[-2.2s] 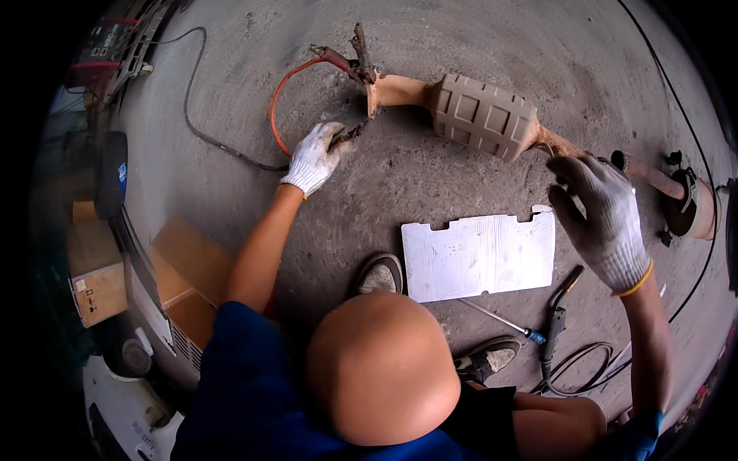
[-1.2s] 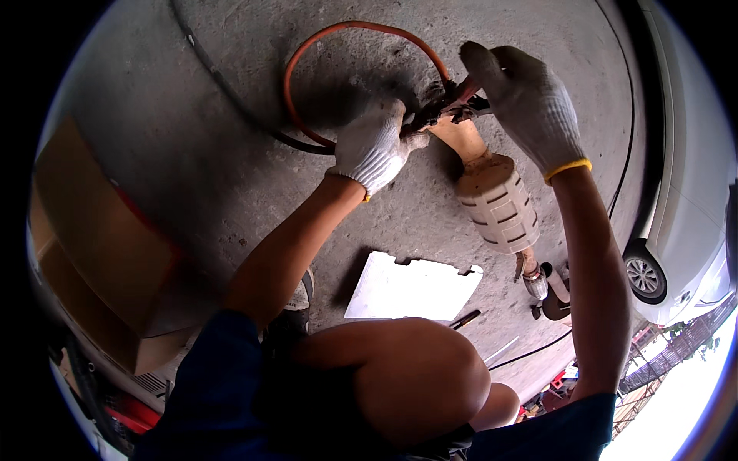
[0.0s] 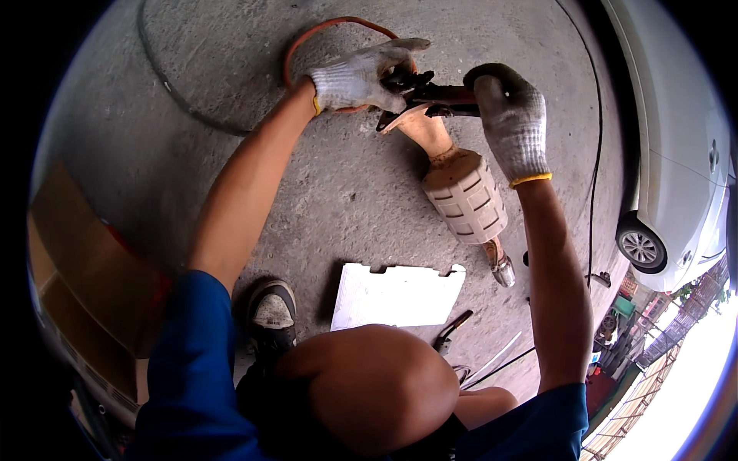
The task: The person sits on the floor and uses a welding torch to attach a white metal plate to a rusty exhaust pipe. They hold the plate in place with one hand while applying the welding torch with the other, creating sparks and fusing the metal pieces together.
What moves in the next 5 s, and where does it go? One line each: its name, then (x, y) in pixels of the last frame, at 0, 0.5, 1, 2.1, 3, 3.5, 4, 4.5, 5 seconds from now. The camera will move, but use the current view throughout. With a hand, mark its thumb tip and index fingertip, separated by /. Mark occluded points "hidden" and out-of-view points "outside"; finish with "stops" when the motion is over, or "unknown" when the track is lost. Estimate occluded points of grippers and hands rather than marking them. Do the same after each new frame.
ground clamp with orange cable: (447, 99) (457, 102) (474, 107) (459, 100) (439, 96) (438, 88) (426, 93) (422, 88) (428, 93)
left hand: (405, 107)/(410, 79) (421, 111)/(398, 90) (411, 108)/(401, 85) (416, 112)/(396, 92) (425, 107)/(410, 103) (426, 110)/(417, 92) (419, 114)/(411, 98) (413, 109)/(413, 95) (409, 112)/(405, 97)
right hand: (484, 75)/(471, 78) (502, 89)/(489, 93) (518, 103)/(502, 101) (496, 89)/(490, 94) (471, 89)/(471, 93) (455, 86)/(458, 75) (463, 104)/(438, 80) (433, 106)/(443, 100) (452, 103)/(445, 94)

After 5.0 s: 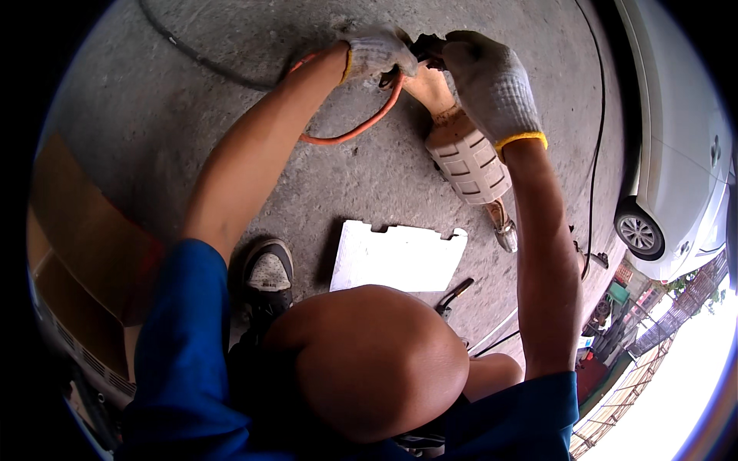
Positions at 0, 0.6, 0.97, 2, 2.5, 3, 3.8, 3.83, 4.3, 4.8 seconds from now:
white cardboard sheet: (397, 257) (397, 257) (397, 257) (397, 257) (413, 265) (407, 261) (420, 269) (421, 270) (394, 235) (448, 191)
black welding torch with copper nozzle: (444, 309) (444, 309) (444, 309) (444, 309) (443, 317) (440, 308) (474, 255) (477, 255) (466, 262) (477, 268)
ground clamp with orange cable: (427, 50) (429, 50) (428, 50) (439, 59) stops
left hand: (409, 70)/(405, 58) (397, 66)/(402, 58) (393, 59)/(397, 57) (369, 47)/(366, 7) (373, 258)/(405, 205) (367, 253)/(386, 214) (399, 264)/(391, 240) (401, 264)/(390, 244) (360, 223)/(361, 200) (411, 171)/(408, 146)
right hand: (449, 55)/(443, 49) (453, 50)/(448, 50) (453, 64)/(447, 50) (587, 99)/(590, 85) (428, 322)/(451, 312) (429, 317)/(451, 308) (475, 275)/(492, 262) (478, 275)/(496, 262) (461, 277)/(486, 264) (460, 273)/(490, 261)

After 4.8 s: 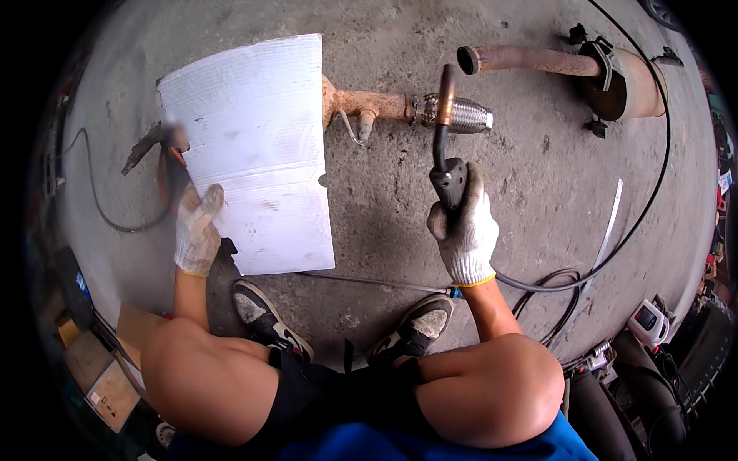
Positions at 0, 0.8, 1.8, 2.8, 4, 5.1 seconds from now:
white cardboard sheet: (263, 164) (285, 153) (331, 166) (305, 157) (319, 159) (339, 176)
black welding torch with copper nozzle: (450, 182) (457, 179) (487, 170) (486, 168) (494, 166) (483, 164)
left hand: (214, 192)/(216, 171) (221, 156)/(234, 147) (271, 148)/(281, 140) (257, 131)/(269, 127) (268, 133)/(280, 128) (297, 142)/(305, 138)
right hand: (432, 204)/(463, 160) (450, 207)/(481, 164) (495, 181)/(488, 203) (491, 176)/(490, 205) (498, 172)/(498, 203) (486, 168)/(493, 201)

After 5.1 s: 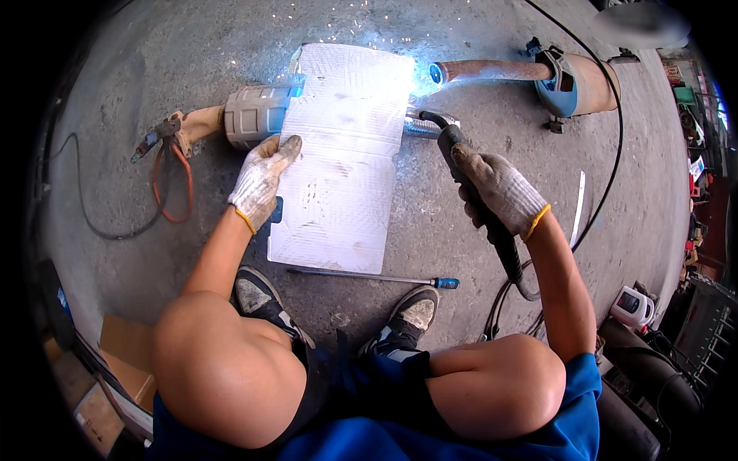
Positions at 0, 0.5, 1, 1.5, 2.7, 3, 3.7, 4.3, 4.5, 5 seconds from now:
white cardboard sheet: (339, 159) (323, 148) (327, 152) (338, 160) (340, 164) (331, 160) (336, 166) (344, 172) (336, 166) (332, 164)
left hand: (298, 140)/(303, 139) (279, 133)/(286, 131) (284, 134)/(289, 134) (295, 139)/(301, 138) (297, 148)/(302, 147) (287, 144)/(292, 144) (293, 151)/(296, 152) (304, 154)/(308, 155) (293, 150)/(297, 151) (288, 150)/(291, 150)
right hand: (457, 149)/(466, 181) (466, 148)/(469, 180) (463, 148)/(468, 181) (464, 149)/(468, 182) (455, 160)/(461, 188) (462, 160)/(464, 187) stops

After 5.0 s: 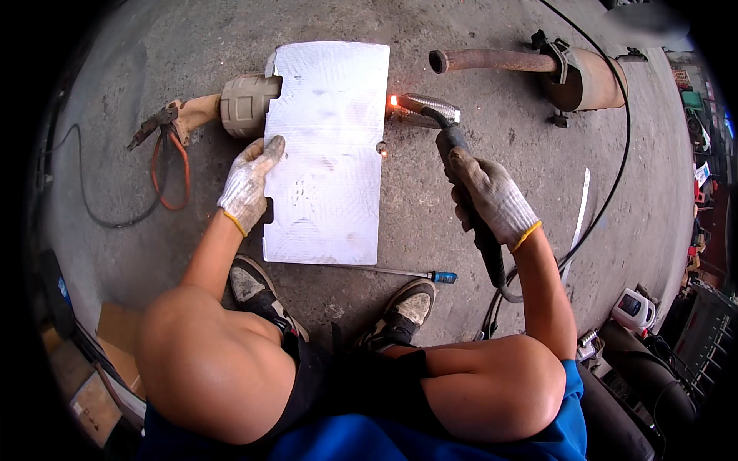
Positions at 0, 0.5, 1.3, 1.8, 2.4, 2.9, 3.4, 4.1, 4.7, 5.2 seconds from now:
white cardboard sheet: (325, 153) (327, 156) (318, 148) (314, 146) (324, 157) (336, 164) (334, 165) (327, 157) (314, 145) (317, 148)
black welding torch with copper nozzle: (452, 145) (451, 145) (461, 151) (426, 199) (424, 188) (422, 186) (421, 185) (425, 192) (416, 222) (411, 199)
left hand: (280, 140)/(285, 139) (284, 141)/(289, 141) (274, 137)/(278, 137) (267, 139)/(270, 138) (276, 147)/(280, 145) (290, 150)/(297, 150) (290, 152)/(297, 152) (282, 146)/(287, 144) (266, 143)/(271, 142) (268, 147)/(273, 145)
right hand: (454, 155)/(456, 183) (453, 156)/(456, 183) (463, 162)/(461, 186) (416, 218)/(429, 207) (413, 205)/(433, 190) (409, 205)/(428, 196) (411, 202)/(432, 190) (412, 209)/(433, 192) (404, 234)/(423, 217) (405, 216)/(422, 196)

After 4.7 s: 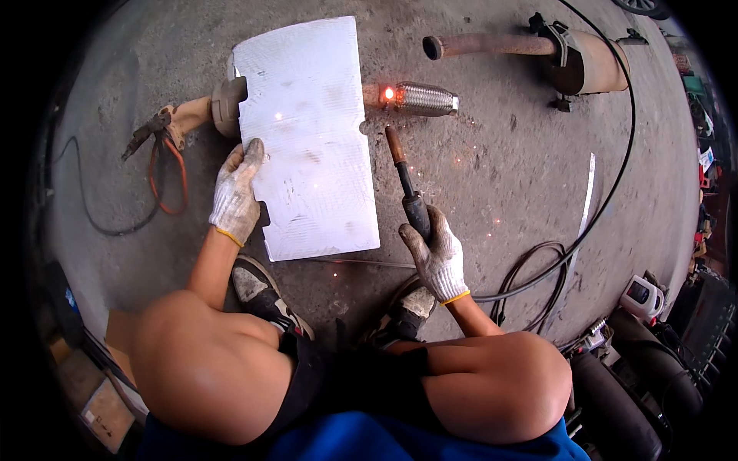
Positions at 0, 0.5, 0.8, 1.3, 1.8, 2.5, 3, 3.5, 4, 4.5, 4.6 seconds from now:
white cardboard sheet: (308, 141) (310, 143) (314, 143) (332, 156) (330, 158) (310, 146) (309, 146) (312, 146) (316, 150) (335, 145) (335, 146)
black welding torch with copper nozzle: (416, 214) (410, 191) (410, 186) (412, 180) (411, 181) (407, 207) (418, 212) (434, 203) (416, 183) stops
left hand: (258, 142)/(264, 140) (260, 145)/(266, 143) (264, 145)/(270, 144) (283, 144)/(293, 143) (282, 147)/(288, 143) (263, 143)/(269, 142) (262, 143)/(268, 142) (264, 142)/(272, 142) (265, 146)/(271, 143) (289, 122)/(296, 123) (289, 121)/(296, 122)
right hand: (404, 227)/(424, 209) (405, 208)/(422, 187) (404, 204)/(423, 181) (403, 199)/(423, 181) (402, 196)/(421, 181) (402, 222)/(420, 201) (413, 231)/(430, 207) (425, 221)/(438, 198) (410, 201)/(426, 179) stops

